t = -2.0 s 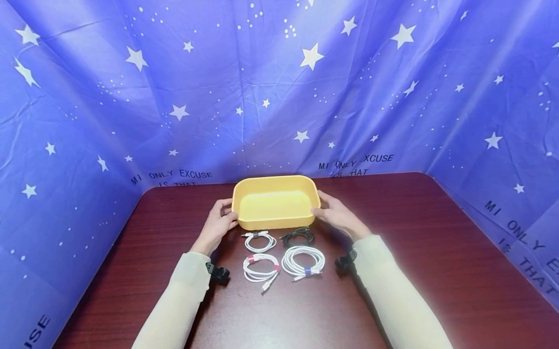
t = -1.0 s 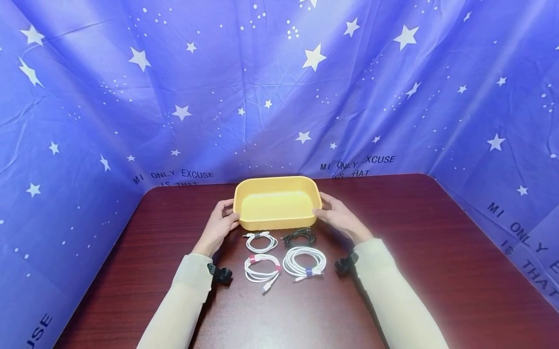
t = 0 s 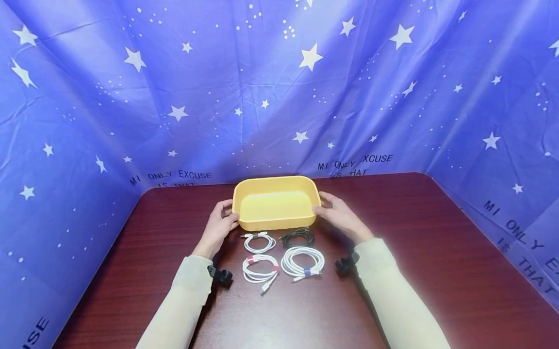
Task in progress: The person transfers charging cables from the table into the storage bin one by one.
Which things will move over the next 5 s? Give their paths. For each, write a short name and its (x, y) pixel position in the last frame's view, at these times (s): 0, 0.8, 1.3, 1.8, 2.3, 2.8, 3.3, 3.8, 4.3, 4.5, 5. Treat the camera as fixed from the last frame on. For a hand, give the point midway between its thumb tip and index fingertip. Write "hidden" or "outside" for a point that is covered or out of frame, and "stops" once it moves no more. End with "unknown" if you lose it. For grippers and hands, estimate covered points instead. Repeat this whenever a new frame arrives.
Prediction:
right hand: (324, 200) (326, 198) (323, 196) (317, 200) (310, 206) (306, 212) (302, 217) (301, 226) (304, 233) (304, 238) (306, 247)

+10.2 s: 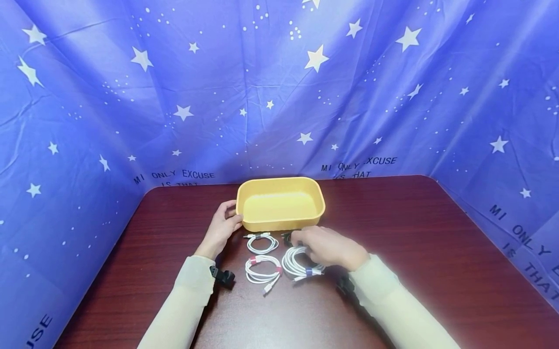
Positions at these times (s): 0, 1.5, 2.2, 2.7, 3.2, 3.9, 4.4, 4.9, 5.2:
white coiled cable with blue strap: (303, 262) (292, 234) (288, 223) (282, 214) (278, 208) (273, 205) (270, 206) (268, 210) (266, 212)
right hand: (312, 251) (299, 224) (292, 211) (287, 202) (283, 197) (276, 196) (273, 201) (266, 204) (265, 206)

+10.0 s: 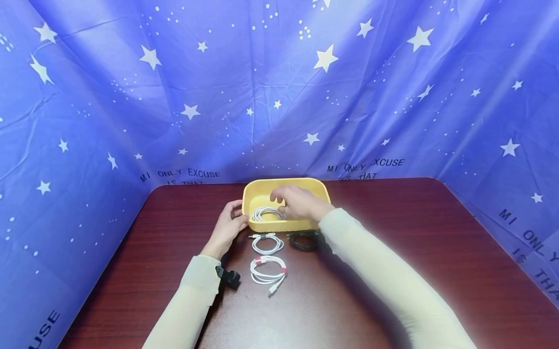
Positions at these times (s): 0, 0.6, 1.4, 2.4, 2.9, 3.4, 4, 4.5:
right hand: (281, 206) (285, 210) (289, 214) (294, 223) (297, 232) (293, 243) (283, 255) (278, 260)

